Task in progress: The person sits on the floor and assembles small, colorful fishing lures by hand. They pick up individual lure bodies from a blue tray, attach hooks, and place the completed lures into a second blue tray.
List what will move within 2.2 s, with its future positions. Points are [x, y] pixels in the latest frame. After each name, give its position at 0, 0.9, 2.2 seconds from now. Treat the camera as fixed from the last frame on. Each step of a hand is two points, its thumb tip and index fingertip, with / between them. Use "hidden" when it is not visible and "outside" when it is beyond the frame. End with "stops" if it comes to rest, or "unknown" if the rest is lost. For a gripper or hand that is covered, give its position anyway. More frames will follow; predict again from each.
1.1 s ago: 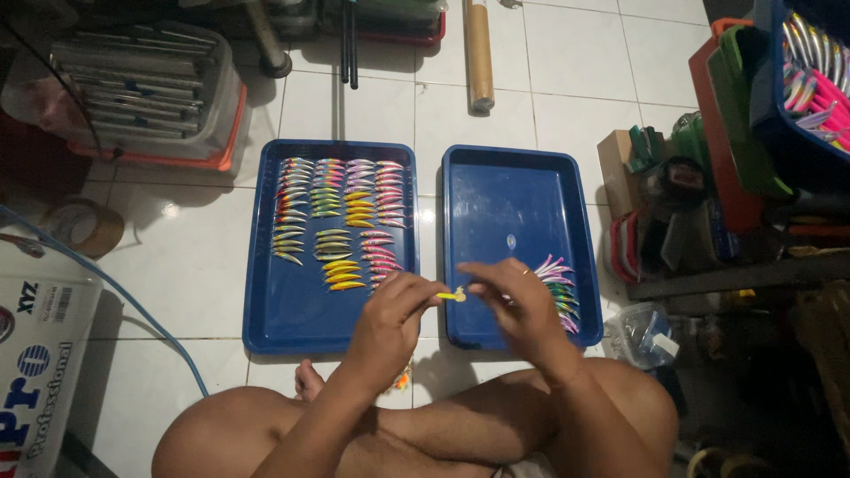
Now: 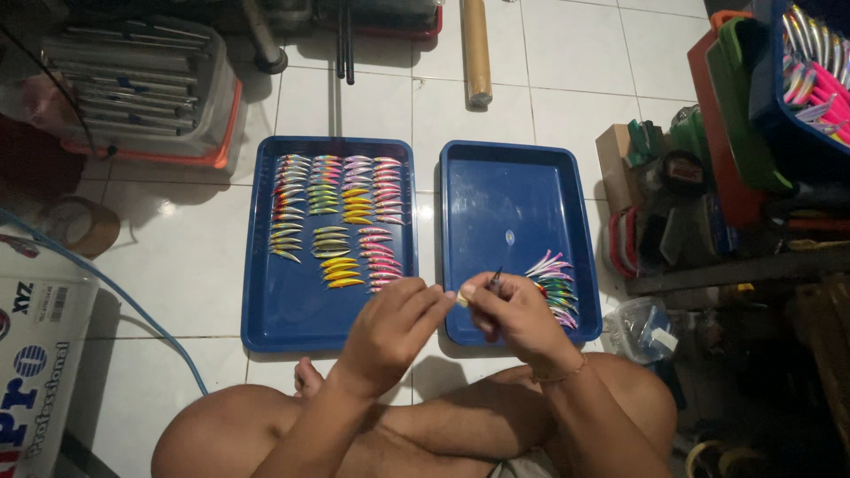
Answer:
small piece of pale masking tape: [462, 299] [499, 268] hidden
right hand: [464, 290]/[462, 297] [511, 255]/[501, 255] [469, 288]/[464, 282]

